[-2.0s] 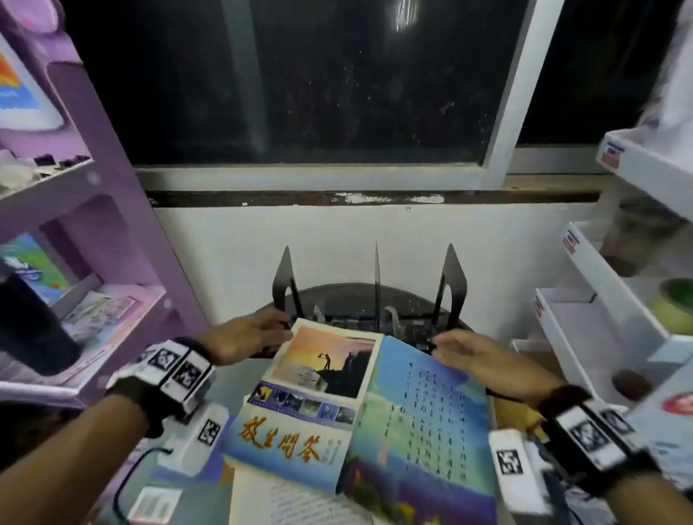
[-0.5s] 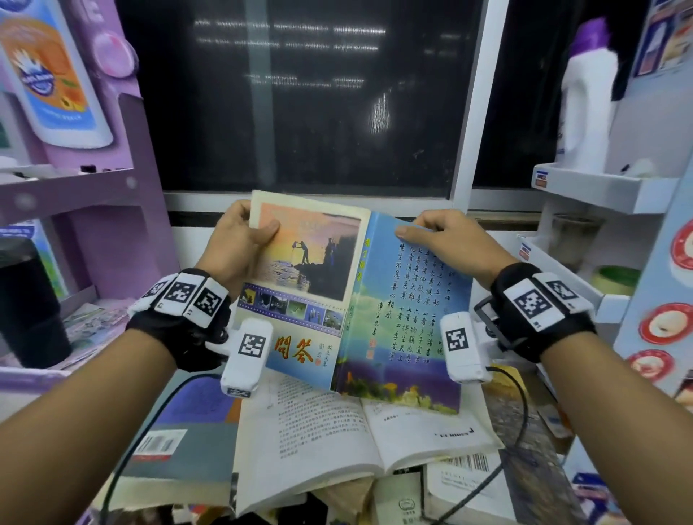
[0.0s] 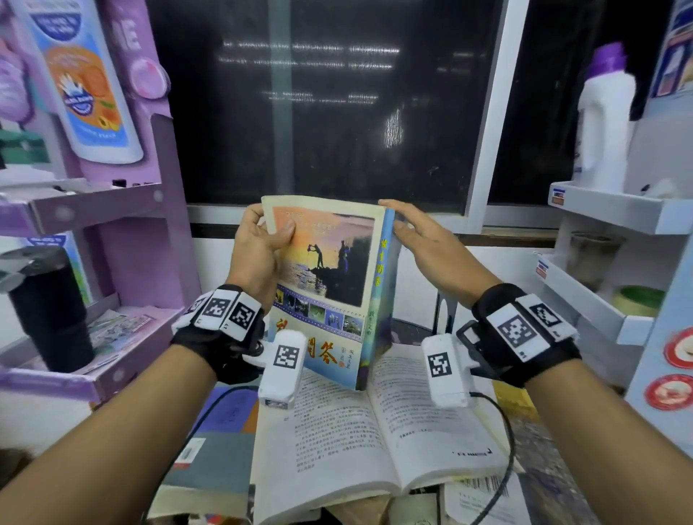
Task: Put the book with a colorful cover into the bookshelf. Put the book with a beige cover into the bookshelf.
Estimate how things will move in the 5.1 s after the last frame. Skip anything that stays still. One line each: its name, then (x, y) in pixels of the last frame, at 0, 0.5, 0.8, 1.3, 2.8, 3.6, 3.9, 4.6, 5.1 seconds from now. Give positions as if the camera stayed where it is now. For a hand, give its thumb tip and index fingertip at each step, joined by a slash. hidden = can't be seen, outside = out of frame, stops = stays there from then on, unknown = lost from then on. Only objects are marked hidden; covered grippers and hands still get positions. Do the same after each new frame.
book with colorful cover: (328, 292) (348, 295) (350, 291) (354, 278) (311, 302) (301, 300) (301, 300) (310, 300) (310, 300)
left hand: (293, 225)/(282, 211) (321, 227)/(312, 214) (321, 226)/(327, 214) (333, 213)/(337, 208) (299, 268)/(307, 262) (292, 270)/(304, 262) (294, 271)/(306, 264) (294, 314)/(297, 321) (311, 361)/(307, 368)
right hand: (395, 215)/(377, 203) (354, 233)/(358, 202) (359, 227)/(357, 198) (371, 223)/(362, 195) (306, 273)/(312, 259) (290, 290)/(300, 262) (289, 289)/(303, 259) (352, 327)/(355, 321) (401, 364)/(410, 358)

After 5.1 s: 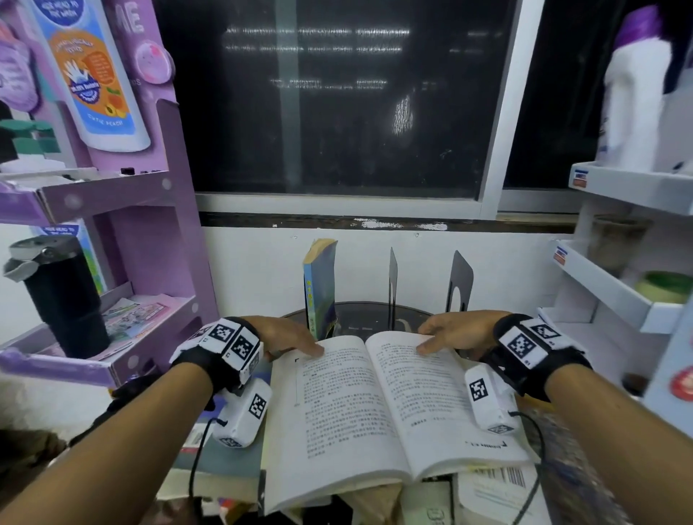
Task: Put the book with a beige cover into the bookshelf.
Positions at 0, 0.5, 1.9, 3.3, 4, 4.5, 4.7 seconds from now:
book with beige cover: (388, 411) (386, 408) (379, 302) (357, 310) (353, 325) (357, 314) (365, 301)
left hand: (321, 349)/(317, 356) (325, 344)/(308, 344) (343, 230)/(344, 232) (330, 241)/(339, 232) (326, 231)/(338, 230) (314, 229)/(326, 230) (310, 242)/(316, 237)
right hand: (413, 352)/(422, 346) (424, 355)/(438, 349) (405, 247)/(419, 216) (370, 273)/(380, 232) (360, 278)/(348, 241) (360, 258)/(356, 229) (368, 247)/(365, 222)

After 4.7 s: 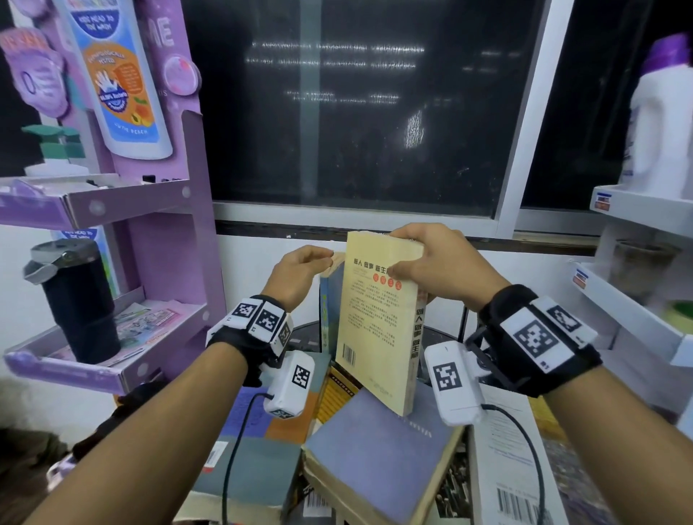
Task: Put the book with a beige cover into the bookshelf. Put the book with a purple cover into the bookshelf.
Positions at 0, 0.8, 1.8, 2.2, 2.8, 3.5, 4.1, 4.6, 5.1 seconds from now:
book with beige cover: (381, 319) (360, 283) (331, 291) (330, 290) (330, 290) (357, 303) stops
thick book with purple cover: (384, 455) (384, 455) (384, 455) (384, 455) (384, 455) (384, 455) (384, 455) (384, 440) (387, 441)
left hand: (328, 257)/(334, 252) (332, 267)/(336, 263) (329, 267)/(331, 262) (328, 268)/(329, 262) (329, 268)/(331, 262) (318, 276)/(319, 267) (391, 360)/(378, 346) (396, 420)/(371, 412) (397, 423)/(369, 374)
right hand: (390, 266)/(387, 240) (371, 260)/(369, 244) (329, 298)/(338, 272) (325, 306)/(338, 270) (325, 306)/(340, 267) (356, 319)/(366, 292) (404, 384)/(413, 357) (420, 430)/(422, 399) (424, 431)/(412, 382)

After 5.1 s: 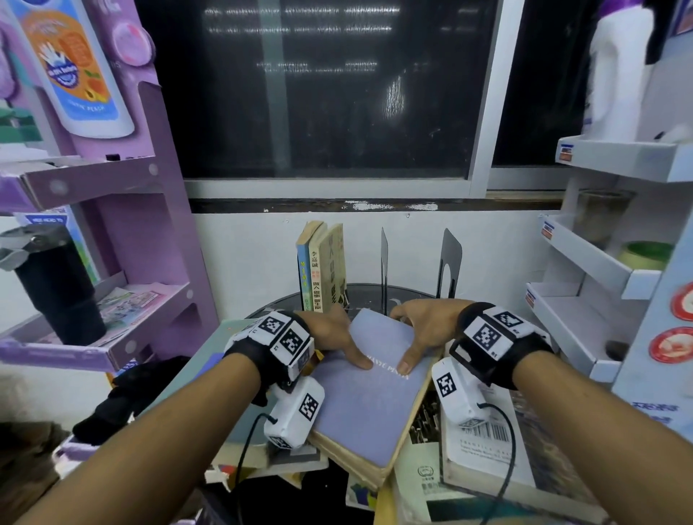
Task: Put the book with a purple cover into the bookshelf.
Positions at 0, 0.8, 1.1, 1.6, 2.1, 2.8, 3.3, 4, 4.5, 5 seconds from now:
book with beige cover: (327, 267) (327, 267) (327, 267) (327, 267) (327, 267) (327, 267) (327, 267) (327, 267) (327, 267) (373, 264)
thick book with purple cover: (368, 390) (365, 323) (360, 303) (381, 315) (381, 323) (387, 321) (387, 323) (392, 322) (414, 314) (414, 312)
left hand: (373, 369)/(347, 330) (368, 317)/(354, 281) (364, 290)/(338, 257) (402, 314)/(354, 273) (407, 306)/(365, 274) (372, 275)/(364, 258) (365, 249)/(370, 248) (373, 248)/(379, 250) (373, 261)/(380, 253) (383, 263)/(390, 251)
right hand: (397, 373)/(387, 333) (387, 299)/(390, 261) (381, 268)/(391, 263) (400, 278)/(394, 261) (407, 279)/(391, 260) (369, 247)/(374, 257) (371, 267)/(384, 252) (387, 278)/(394, 268) (414, 266)/(426, 250) (415, 259)/(426, 246)

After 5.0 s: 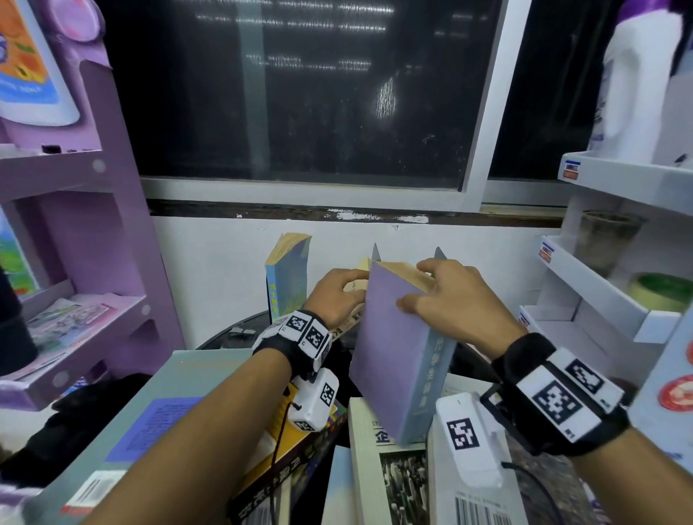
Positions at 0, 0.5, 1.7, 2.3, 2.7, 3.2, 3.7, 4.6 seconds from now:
book with beige cover: (352, 308) (312, 303) (252, 286) (248, 285) (249, 285) (243, 286) (238, 284) (215, 312)
thick book with purple cover: (401, 349) (362, 342) (256, 288) (220, 281) (233, 284) (232, 288) (237, 287) (230, 299)
left hand: (367, 290)/(375, 275) (329, 268)/(335, 264) (294, 275)/(294, 249) (287, 284)/(290, 246) (286, 283)/(293, 247) (285, 282)/(291, 250) (286, 281)/(292, 251) (277, 288)/(277, 251)
right hand: (405, 295)/(417, 277) (383, 289)/(398, 271) (317, 274)/(327, 267) (289, 274)/(299, 271) (289, 322)/(315, 259) (288, 316)/(309, 259) (286, 312)/(307, 258) (292, 309)/(318, 258)

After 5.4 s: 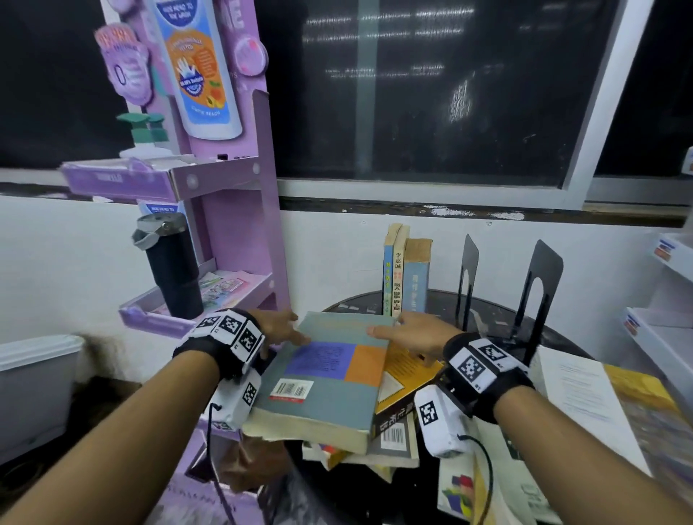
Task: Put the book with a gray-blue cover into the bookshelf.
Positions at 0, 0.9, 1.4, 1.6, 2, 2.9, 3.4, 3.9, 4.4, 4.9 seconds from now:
gray-blue book with orange patch: (325, 373) (326, 369) (337, 340) (352, 322) (383, 288) (396, 306) (459, 300) (495, 291) (476, 275) (453, 272)
left hand: (308, 339)/(296, 315) (298, 360)/(291, 344) (305, 328)/(298, 295) (315, 316)/(309, 269) (344, 301)/(339, 255) (369, 263)/(354, 230) (422, 246)/(411, 222) (426, 247)/(414, 222) (431, 255)/(412, 234) (428, 261)/(407, 233)
right hand: (366, 326)/(393, 325) (354, 359)/(367, 337) (371, 335)/(393, 297) (383, 317)/(416, 265) (405, 289)/(457, 219) (421, 268)/(419, 232) (475, 236)/(480, 208) (503, 221)/(519, 197) (478, 212)/(496, 194) (456, 219)/(470, 209)

